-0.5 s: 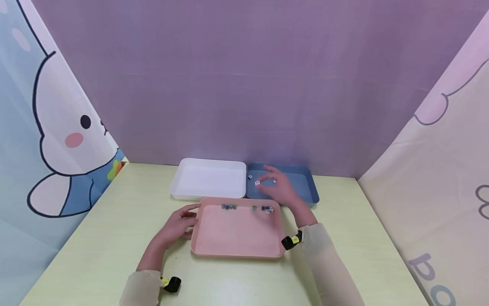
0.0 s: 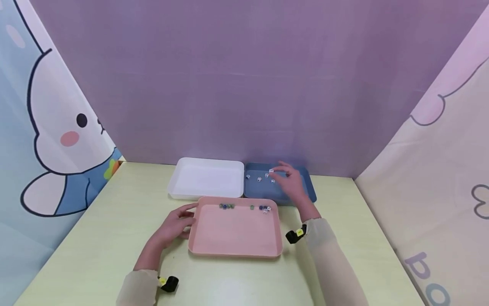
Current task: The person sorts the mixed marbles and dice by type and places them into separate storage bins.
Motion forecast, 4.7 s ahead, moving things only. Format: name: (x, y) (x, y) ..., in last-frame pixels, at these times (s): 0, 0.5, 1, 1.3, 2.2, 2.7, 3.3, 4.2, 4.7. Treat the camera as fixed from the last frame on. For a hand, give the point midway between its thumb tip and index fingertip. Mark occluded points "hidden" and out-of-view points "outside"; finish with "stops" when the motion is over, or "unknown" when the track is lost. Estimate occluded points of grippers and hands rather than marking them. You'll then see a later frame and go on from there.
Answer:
small white die: (271, 172) (282, 166) (285, 169) (286, 171) (282, 181) stops
right hand: (269, 173) (281, 167) (284, 170) (285, 173) (285, 175) (283, 175) (271, 187) (266, 206) (266, 208)

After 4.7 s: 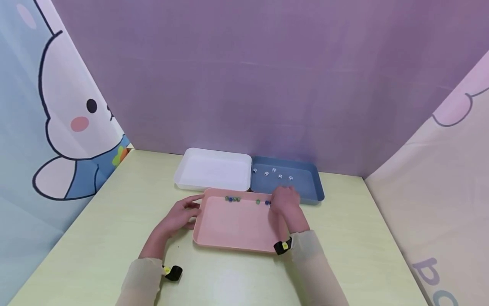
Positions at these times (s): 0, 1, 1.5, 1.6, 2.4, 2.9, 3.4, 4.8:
small white die: hidden hidden (264, 191) (266, 188) (285, 173) (294, 170) (295, 170) hidden
right hand: (273, 204) (267, 204) (263, 192) (265, 190) (284, 175) (293, 171) (295, 171) (298, 168)

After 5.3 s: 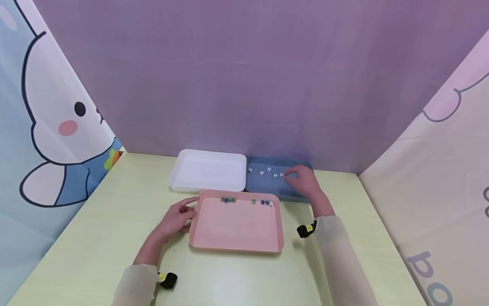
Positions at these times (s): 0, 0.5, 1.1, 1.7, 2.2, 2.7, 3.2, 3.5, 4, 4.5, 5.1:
small white die: (270, 203) (270, 203) (270, 203) hidden hidden (261, 194) (266, 179) (275, 170) (288, 162) (295, 163) (293, 168)
right hand: (284, 177) (273, 192) (274, 205) (270, 207) (267, 207) (260, 197) (264, 181) (273, 172) (286, 164) (294, 163) (293, 169)

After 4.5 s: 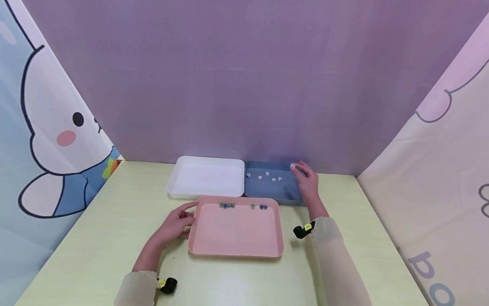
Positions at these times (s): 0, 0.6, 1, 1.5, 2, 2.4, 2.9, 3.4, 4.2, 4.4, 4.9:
small white die: (293, 166) (290, 170) (292, 180) stops
left hand: (195, 211) (194, 212) (194, 211) (194, 211) (194, 211) (194, 211) (194, 212) (194, 212) (194, 212) (194, 212) (205, 205)
right hand: (292, 167) (291, 172) (292, 172) (293, 171) (291, 171) (283, 185) (283, 210) (278, 219) stops

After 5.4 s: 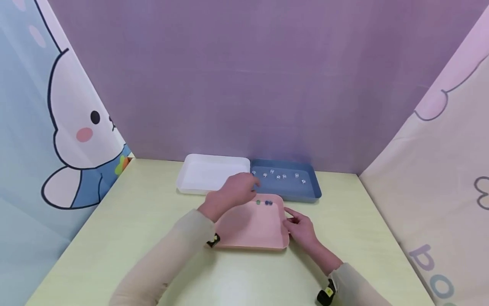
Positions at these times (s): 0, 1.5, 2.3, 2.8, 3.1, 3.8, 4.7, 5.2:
dark blue glass marble: (270, 203) hidden hidden (260, 190) (249, 177) (249, 175) (250, 171) (253, 168)
left hand: (255, 190) (268, 204) unknown

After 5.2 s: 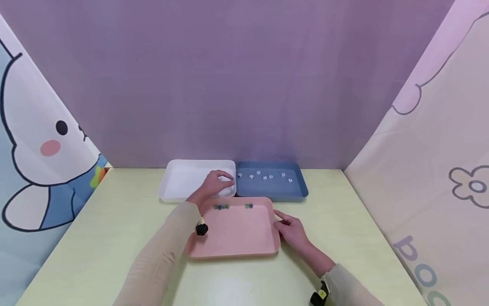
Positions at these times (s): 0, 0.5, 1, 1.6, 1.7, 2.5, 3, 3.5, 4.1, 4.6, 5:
dark blue glass marble: (233, 180) (224, 176) stops
blue glass marble: (251, 206) (251, 206) (251, 206) (251, 206) (251, 206) hidden hidden (238, 192) (231, 179) (232, 178) (226, 189)
left hand: (232, 181) (231, 181) (241, 197) (250, 204) (249, 205) (249, 203) (241, 202) (237, 193) (230, 179) stops

